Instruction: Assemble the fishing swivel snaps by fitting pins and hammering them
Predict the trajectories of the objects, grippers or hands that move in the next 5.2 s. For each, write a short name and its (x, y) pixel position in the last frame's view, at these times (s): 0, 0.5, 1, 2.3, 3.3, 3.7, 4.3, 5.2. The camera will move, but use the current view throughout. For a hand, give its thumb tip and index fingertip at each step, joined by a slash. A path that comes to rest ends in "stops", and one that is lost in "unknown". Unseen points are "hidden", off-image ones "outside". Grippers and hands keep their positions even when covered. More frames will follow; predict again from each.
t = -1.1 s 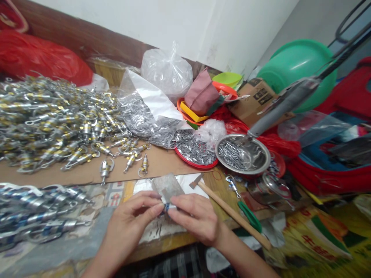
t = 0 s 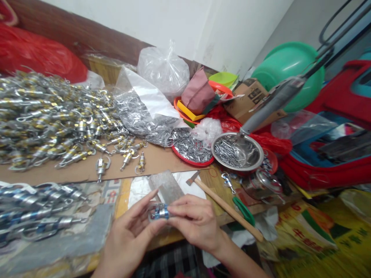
wooden-handled hammer: (223, 204) (223, 204) (223, 204) (223, 204) (202, 198) (201, 211) (215, 204) (215, 204)
blue-banded silver swivel snap: (162, 212) (161, 210) (159, 207) (158, 206) (160, 207) (159, 207) (164, 201) (164, 200)
left hand: (163, 216)/(157, 192) (161, 200)/(152, 175) (159, 199)/(149, 168) (157, 200)/(141, 166) (159, 200)/(141, 166) (158, 199)/(143, 166) (159, 201)/(160, 200) (159, 201)/(157, 183)
right hand: (166, 223)/(162, 215) (190, 153)/(185, 150) (171, 182)/(171, 178) (163, 198)/(158, 200) (199, 208)/(185, 189) (201, 210)/(187, 193) (199, 158)/(196, 155) (169, 184)/(164, 186)

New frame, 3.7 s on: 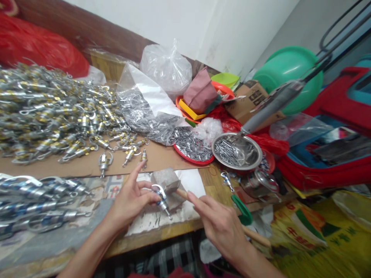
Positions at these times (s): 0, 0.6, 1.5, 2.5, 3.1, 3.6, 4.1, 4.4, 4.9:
wooden-handled hammer: (203, 205) (216, 199) stops
blue-banded silver swivel snap: (162, 202) (167, 195) (168, 195) (169, 197) (166, 201) (163, 202) stops
left hand: (162, 194)/(146, 162) (162, 196)/(164, 195) (163, 196)/(160, 178) (164, 199)/(166, 201) (167, 193)/(158, 175) (163, 197)/(156, 169) stops
right hand: (203, 205)/(190, 188) (200, 156)/(197, 153) (172, 179)/(167, 181) (179, 207)/(171, 207) (195, 157)/(187, 154) (196, 151)/(195, 146) (166, 192)/(161, 181) (164, 194)/(165, 180) (167, 196)/(164, 178)

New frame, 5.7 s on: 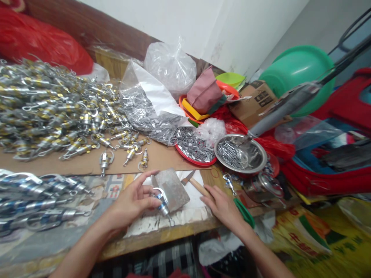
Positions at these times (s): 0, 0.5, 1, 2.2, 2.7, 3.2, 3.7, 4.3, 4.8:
wooden-handled hammer: (214, 201) (206, 216) (212, 193) stops
blue-banded silver swivel snap: (162, 205) (163, 205) (163, 205) (167, 196) (168, 201) (172, 198) (168, 208) (166, 214) (163, 204)
left hand: (163, 200)/(159, 172) (164, 201)/(158, 171) (162, 200)/(161, 196) (165, 203)/(170, 186) (165, 203)/(172, 202) (168, 201)/(168, 204) (168, 199)/(169, 199) (171, 203)/(163, 176) (163, 205)/(158, 172)
right hand: (205, 195)/(204, 186) (208, 217)/(192, 199) (198, 185)/(195, 175) (176, 201)/(174, 204) (178, 203)/(173, 205) (183, 211)/(172, 207) (177, 212)/(168, 209) (195, 157)/(190, 155) (199, 152)/(196, 150)

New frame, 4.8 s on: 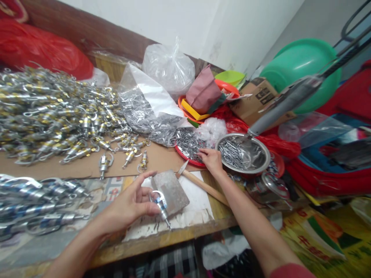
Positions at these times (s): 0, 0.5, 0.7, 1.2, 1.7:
right hand: (199, 153)/(196, 151) (167, 188)/(163, 189) (168, 193)/(165, 196) (165, 213)/(156, 214) (190, 201)/(179, 191)

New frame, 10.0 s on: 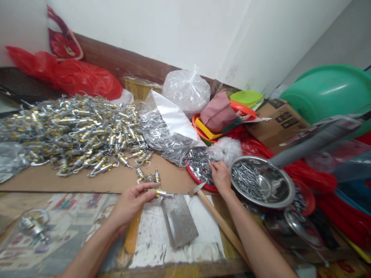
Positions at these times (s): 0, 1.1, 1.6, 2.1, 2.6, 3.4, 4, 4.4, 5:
gold-banded silver swivel snap: (159, 194) (166, 228) (156, 222) (167, 238) (172, 253) (175, 260) (175, 261) (173, 246) (171, 244)
left hand: (157, 191)/(159, 185) (159, 230)/(160, 226) (149, 219)/(147, 220) (164, 233)/(166, 237) (170, 244)/(171, 252) (176, 246)/(177, 256) (177, 253)/(175, 239) (174, 233)/(165, 202) (173, 234)/(164, 194)
right hand: (210, 164)/(206, 164) (172, 217)/(163, 201) (161, 183)/(157, 169) (176, 259)/(167, 253) (184, 264)/(173, 265) outside/(176, 274) (181, 270)/(173, 260) (212, 184)/(207, 180) (203, 195)/(198, 193)

